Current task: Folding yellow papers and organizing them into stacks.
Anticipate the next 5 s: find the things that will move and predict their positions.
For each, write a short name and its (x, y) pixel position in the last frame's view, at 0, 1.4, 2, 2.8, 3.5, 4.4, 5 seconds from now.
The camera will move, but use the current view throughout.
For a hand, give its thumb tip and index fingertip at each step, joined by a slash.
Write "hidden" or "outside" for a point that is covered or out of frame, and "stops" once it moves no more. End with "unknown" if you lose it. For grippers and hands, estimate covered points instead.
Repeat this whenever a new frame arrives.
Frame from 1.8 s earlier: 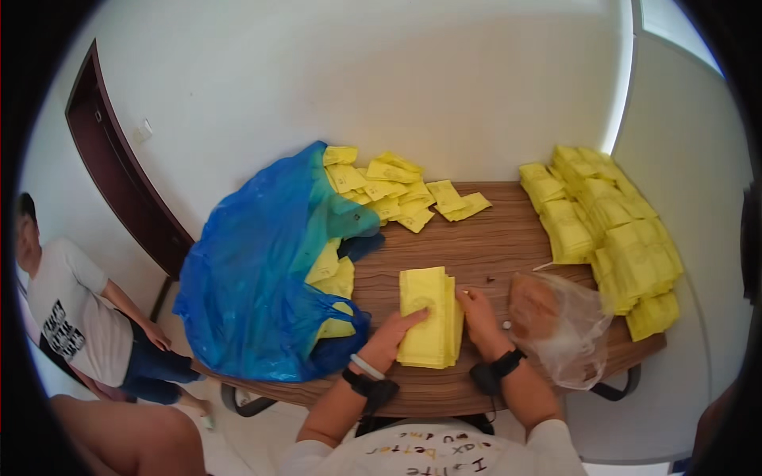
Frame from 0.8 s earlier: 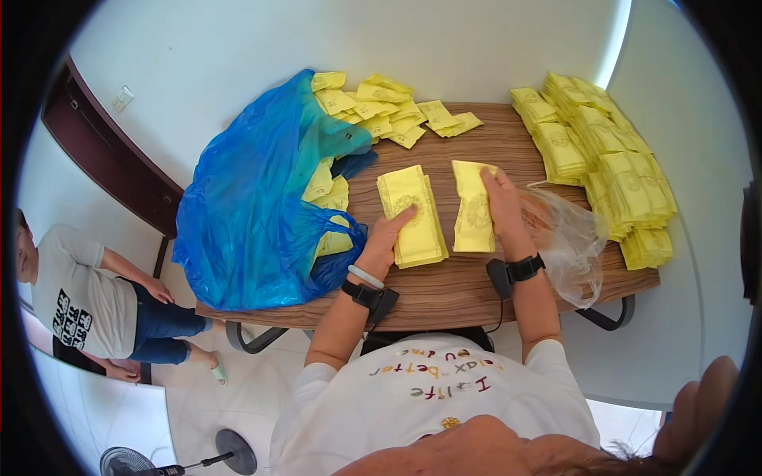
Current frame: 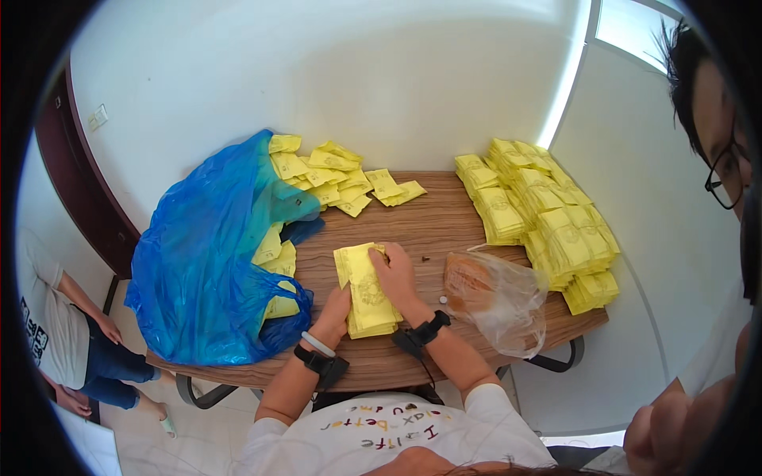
stack of yellow paper packets: (364, 294) (348, 267) (362, 278) (380, 291) (378, 293) hidden hidden
left hand: (353, 275)/(365, 277) (349, 262)/(350, 256) (365, 275)/(368, 268) (385, 292)/(386, 279) (384, 289)/(387, 279) (356, 280)/(361, 270) (338, 264)/(342, 257)
right hand: (372, 251)/(376, 251) (378, 300)/(385, 303) (381, 274)/(390, 259) (396, 260)/(405, 258) (398, 251)/(402, 255) (361, 285)/(364, 264) (381, 287)/(383, 284)

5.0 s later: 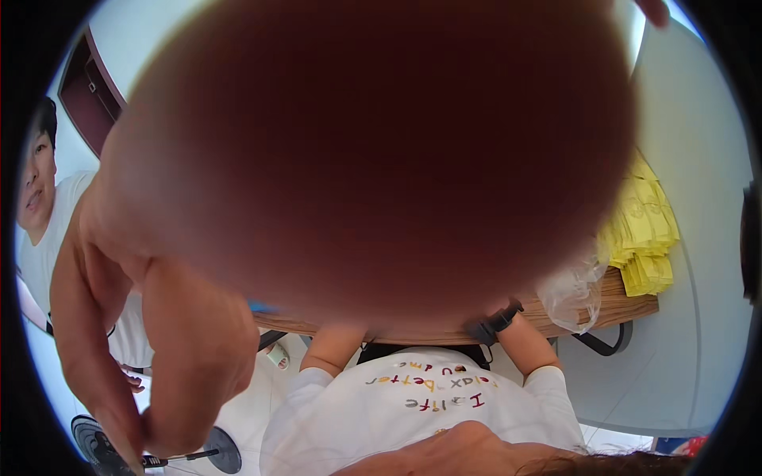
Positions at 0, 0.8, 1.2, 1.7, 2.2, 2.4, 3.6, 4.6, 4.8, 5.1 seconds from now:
stack of yellow paper packets: hidden (402, 220) (406, 218) hidden hidden hidden (412, 172) (415, 185) stops
left hand: (396, 218)/(401, 211) (402, 216)/(393, 204) (375, 192)/(378, 184) (269, 17)/(272, 11) (204, 24)/(199, 16) (180, 42)/(174, 32) (363, 150)/(354, 122) (424, 213)/(414, 183) (428, 208)/(416, 173) (425, 201)/(414, 169)
right hand: (439, 245)/(441, 242) (436, 247)/(447, 235) (436, 241)/(436, 220) (407, 184)/(413, 164) (344, 137)/(342, 113) (330, 139)/(326, 119) (422, 152)/(415, 136) (440, 167)/(418, 164) (445, 163)/(423, 159) (441, 156)/(420, 154)

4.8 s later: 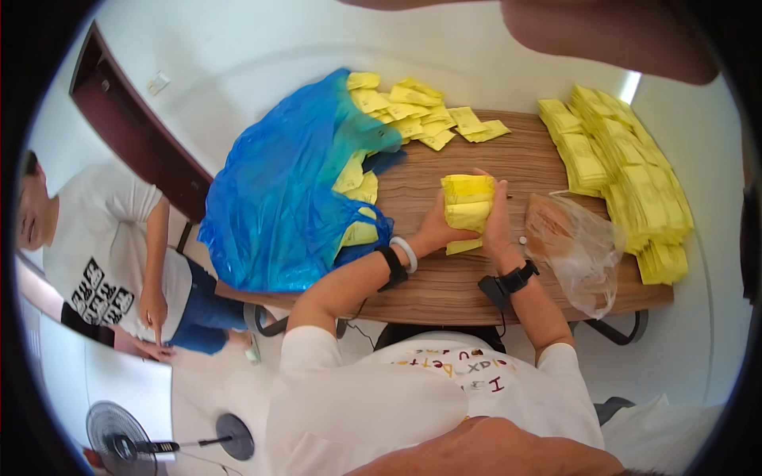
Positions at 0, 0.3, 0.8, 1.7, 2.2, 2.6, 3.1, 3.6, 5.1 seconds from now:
stack of yellow paper packets: (467, 208) (467, 202) (392, 174) (337, 180) (410, 189) (412, 196) (412, 190) (407, 185) (423, 203)
yellow paper packet: hidden hidden hidden (419, 170) (472, 172) (457, 180) (423, 172) (419, 174) hidden
left hand: (476, 232)/(463, 187) (474, 225)/(462, 182) (404, 184)/(395, 165) (325, 176)/(331, 163) (414, 189)/(416, 182) (419, 197)/(420, 189) (426, 188)/(423, 179) (405, 188)/(413, 179) (421, 193)/(427, 187)
right hand: (502, 180)/(475, 171) (500, 171)/(471, 164) (456, 155)/(444, 162) (427, 170)/(425, 166) (484, 172)/(482, 170) (468, 188)/(476, 166) (432, 201)/(425, 187) (411, 212)/(397, 194) (415, 200)/(431, 176)

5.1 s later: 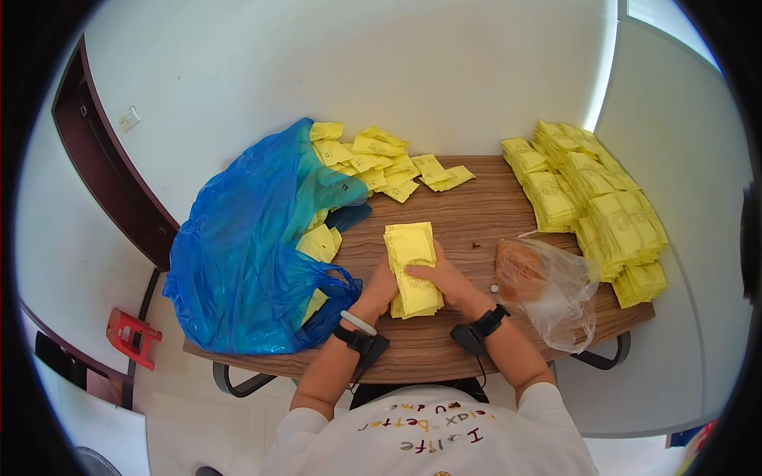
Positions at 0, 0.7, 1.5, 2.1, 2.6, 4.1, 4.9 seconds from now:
stack of yellow paper packets: (412, 269) (416, 269) (399, 257) (400, 255) (416, 257) (416, 269) (410, 273)
left hand: (408, 259)/(414, 252) (422, 274)/(415, 248) (405, 263)/(403, 246) (409, 271)/(399, 240) (423, 285)/(404, 232) (428, 300)/(410, 253) (426, 305)/(418, 271)
right hand: (406, 269)/(417, 240) (411, 264)/(422, 238) (413, 258)/(425, 235) (432, 250)/(435, 229) (438, 257)/(441, 246) (454, 237)/(422, 229) (434, 243)/(421, 239)

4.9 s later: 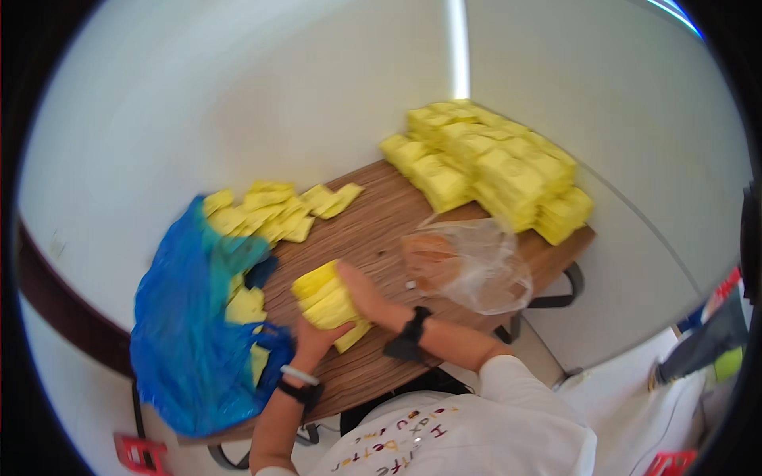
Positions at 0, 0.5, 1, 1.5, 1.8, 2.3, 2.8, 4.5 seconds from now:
stack of yellow paper packets: (330, 303) (329, 306) (340, 300) (315, 294) (322, 299) (321, 308) (327, 307) (321, 315)
left hand: (355, 326)/(336, 298) (360, 319)/(329, 288) (360, 316)/(325, 285) (302, 300)/(315, 284) (294, 305)/(317, 287) (291, 309)/(328, 293) (303, 316)/(323, 291) (293, 317)/(316, 293)
right hand: (340, 268)/(329, 269) (314, 321)/(300, 280) (336, 255)/(323, 248) (347, 249)/(330, 256) (339, 274)/(328, 267) (335, 289)/(328, 276) (336, 295)/(332, 274) (331, 313)/(333, 271)

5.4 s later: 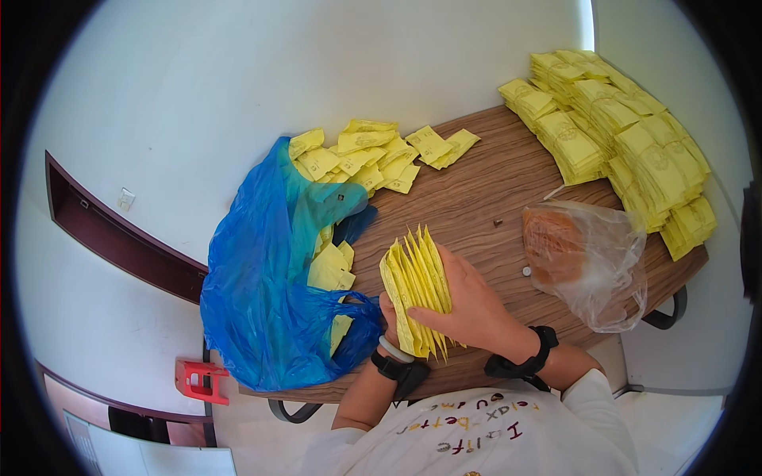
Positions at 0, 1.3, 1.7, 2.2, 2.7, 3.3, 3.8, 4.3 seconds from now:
stack of yellow paper packets: (417, 293) (418, 273) (414, 273) (304, 280) (310, 277) (417, 274) (408, 276) (410, 265)
yellow paper packet: (330, 269) (330, 269) (330, 269) (345, 262) (362, 254) (403, 242) (394, 273) (414, 274)
left hand: (387, 288)/(416, 263) (406, 271)/(422, 252) (414, 264)/(423, 250) (289, 277)/(293, 262) (291, 278)/(296, 259) (405, 265)/(417, 254) (380, 259)/(401, 246) (417, 271)/(394, 241)
right hand: (419, 311)/(440, 242) (439, 262)/(441, 234) (425, 280)/(426, 239) (376, 257)/(376, 255) (379, 247)/(380, 246) (452, 257)/(450, 244) (440, 292)/(433, 284) (443, 275)/(435, 239)

